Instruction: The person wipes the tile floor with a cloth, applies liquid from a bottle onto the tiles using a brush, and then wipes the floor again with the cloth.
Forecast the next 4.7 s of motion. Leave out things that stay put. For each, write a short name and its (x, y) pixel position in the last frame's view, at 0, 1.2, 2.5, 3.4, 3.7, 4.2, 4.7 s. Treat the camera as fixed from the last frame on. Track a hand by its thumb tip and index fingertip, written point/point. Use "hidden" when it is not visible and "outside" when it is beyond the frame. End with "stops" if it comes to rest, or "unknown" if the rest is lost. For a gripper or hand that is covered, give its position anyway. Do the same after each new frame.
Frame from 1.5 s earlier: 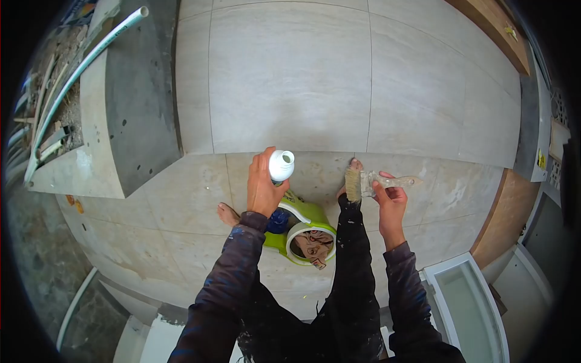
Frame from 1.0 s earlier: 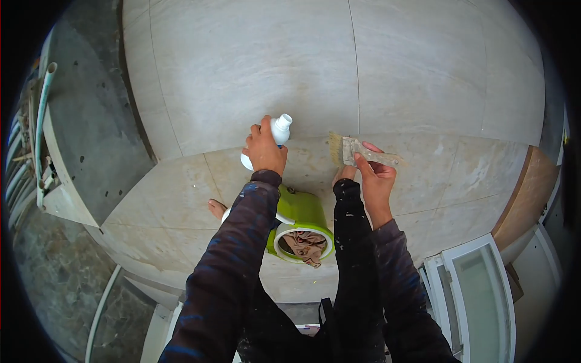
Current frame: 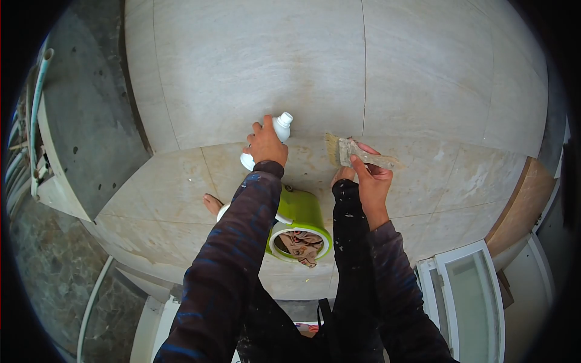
white plastic bottle: (268, 141) (269, 143) (225, 219) (242, 208) (247, 204) (233, 207) (218, 213)
worn paint brush: (357, 152) (355, 152) (321, 48) (294, 121) (287, 130) (334, 82) (285, 145)
left hand: (279, 148)/(269, 118) (279, 152)/(272, 126) (240, 224)/(216, 206) (261, 219)/(226, 194) (266, 215)/(231, 191) (253, 217)/(208, 196) (240, 222)/(194, 205)
right hand: (353, 157)/(358, 144) (350, 156)/(355, 145) (323, 61)/(319, 52) (310, 119)/(299, 107) (298, 132)/(286, 121) (296, 124)/(287, 111) (296, 136)/(286, 121)

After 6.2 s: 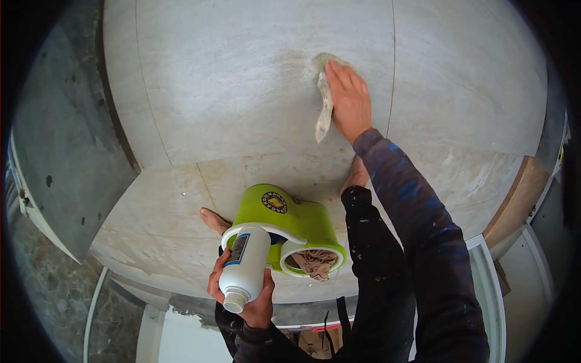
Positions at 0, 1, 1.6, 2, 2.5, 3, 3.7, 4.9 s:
white plastic bottle: (245, 266) (242, 272) (244, 271) (237, 267) (218, 275) (210, 283) (391, 359) (458, 341)
worn paint brush: (325, 95) (318, 62) (341, 42) (317, 60) (345, 13) (327, 39) (393, 185) (495, 261)
left hand: (270, 269)/(221, 265) (270, 277)/(216, 279) (268, 276)/(214, 277) (262, 269)/(209, 270) (245, 276)/(191, 276) (237, 285)/(179, 286) (401, 345)/outside (458, 340)/(454, 345)
right hand: (330, 91)/(324, 66) (330, 65)/(327, 42) (348, 49)/(347, 23) (315, 118)/(308, 95) (331, 33)/(333, 11) (316, 39)/(310, 16) (386, 202)/(382, 191) (490, 264)/(493, 257)

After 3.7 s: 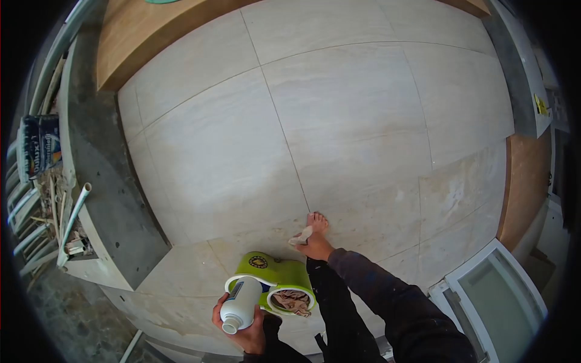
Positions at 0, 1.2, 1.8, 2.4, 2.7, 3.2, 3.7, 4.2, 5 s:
white plastic bottle: (241, 304) (391, 349) (362, 241) (357, 240) (356, 242) (360, 245) (369, 241) (378, 199) (368, 169)
worn paint brush: (301, 237) (463, 267) (443, 117) (442, 95) (407, 147) (382, 156) (407, 194) (428, 178) (434, 171)
left hand: (257, 307)/(218, 300) (398, 348)/(376, 350) (367, 243)/(354, 242) (361, 243)/(348, 244) (361, 243)/(348, 245) (364, 244)/(349, 246) (373, 239)/(366, 239) (382, 198)/(384, 190) (376, 160)/(379, 154)
right hand: (295, 248)/(297, 242) (455, 273)/(457, 265) (446, 119)/(442, 112) (441, 101)/(438, 93) (410, 136)/(404, 135) (390, 143)/(385, 139) (400, 204)/(395, 197) (421, 184)/(417, 176) (427, 176)/(424, 168)

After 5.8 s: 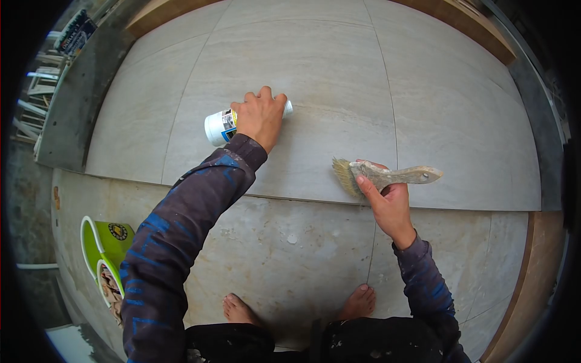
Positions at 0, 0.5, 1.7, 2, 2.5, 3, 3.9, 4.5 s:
white plastic bottle: (243, 122) (246, 117) (143, 232) (141, 249) (153, 250) (165, 236) (154, 267) (156, 257)
worn paint brush: (381, 175) (376, 171) (285, 131) (276, 165) (411, 87) (374, 92) (382, 78) (397, 99)
left hand: (266, 114)/(274, 103) (269, 112)/(276, 102) (153, 235)/(131, 208) (146, 246)/(121, 222) (153, 244)/(130, 222) (162, 237)/(134, 220) (149, 262)/(130, 252) (147, 252)/(128, 247)

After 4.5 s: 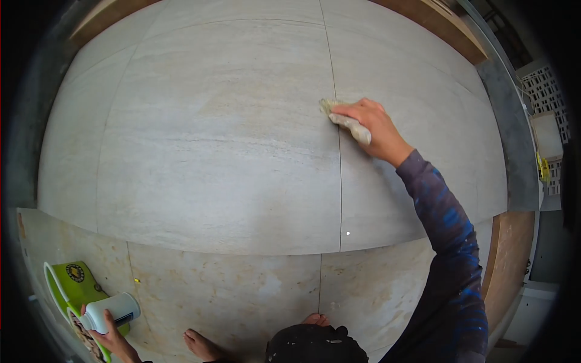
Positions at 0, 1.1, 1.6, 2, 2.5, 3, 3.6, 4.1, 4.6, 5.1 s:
white plastic bottle: (110, 313) (105, 332) (103, 320) (101, 299) (102, 301) (110, 306) (62, 233) (80, 193) (92, 195) (92, 195)
worn paint brush: (344, 121) (116, 201) (102, 216) (97, 189) (119, 73) (141, 308) (172, 186) (220, 181) (217, 177) (217, 177)
left hand: (101, 311)/(85, 306) (113, 332)/(89, 325) (113, 322)/(90, 311) (109, 302)/(88, 290) (109, 303)/(89, 292) (116, 307)/(96, 299) (71, 249)/(45, 234) (90, 209)/(62, 194) (107, 223)/(70, 198) (89, 330)/(83, 336)
right hand: (344, 114)/(336, 105) (115, 179)/(102, 178) (98, 204)/(88, 205) (97, 192)/(88, 189) (115, 92)/(117, 86) (139, 312)/(122, 306) (173, 181)/(147, 173) (236, 177)/(201, 159) (200, 206)/(164, 192) (146, 248)/(120, 248)

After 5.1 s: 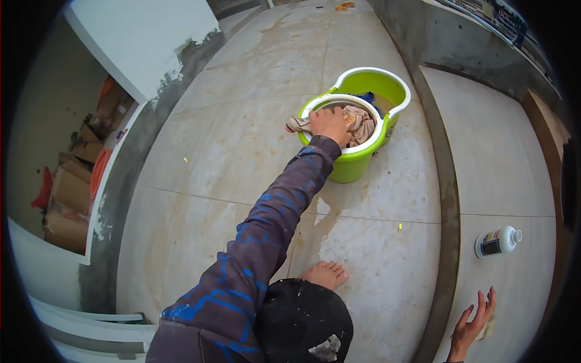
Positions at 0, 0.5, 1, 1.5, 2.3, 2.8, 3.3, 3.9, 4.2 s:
tan cloth: (350, 124) (323, 29) (389, 92) hidden hidden hidden (338, 46) stops
dark blue cloth: (366, 98) (366, 98) hidden hidden hidden hidden (358, 51) (321, 34) (363, 33)
left hand: (351, 135)/(335, 114) (295, 15)/(302, 13) (375, 83)/(379, 93) (310, 269)/(316, 268) (314, 279)/(326, 267) (309, 273)/(323, 274) (358, 78)/(367, 69) (274, 4)/(276, 1) (318, 62)/(317, 51)
right hand: (475, 309)/(482, 291) (465, 292)/(466, 275) (465, 300)/(469, 285) (383, 333)/(390, 324) (350, 342)/(362, 340) (359, 339)/(370, 337) (413, 192)/(422, 177) (377, 41)/(370, 41) (386, 14)/(376, 14)

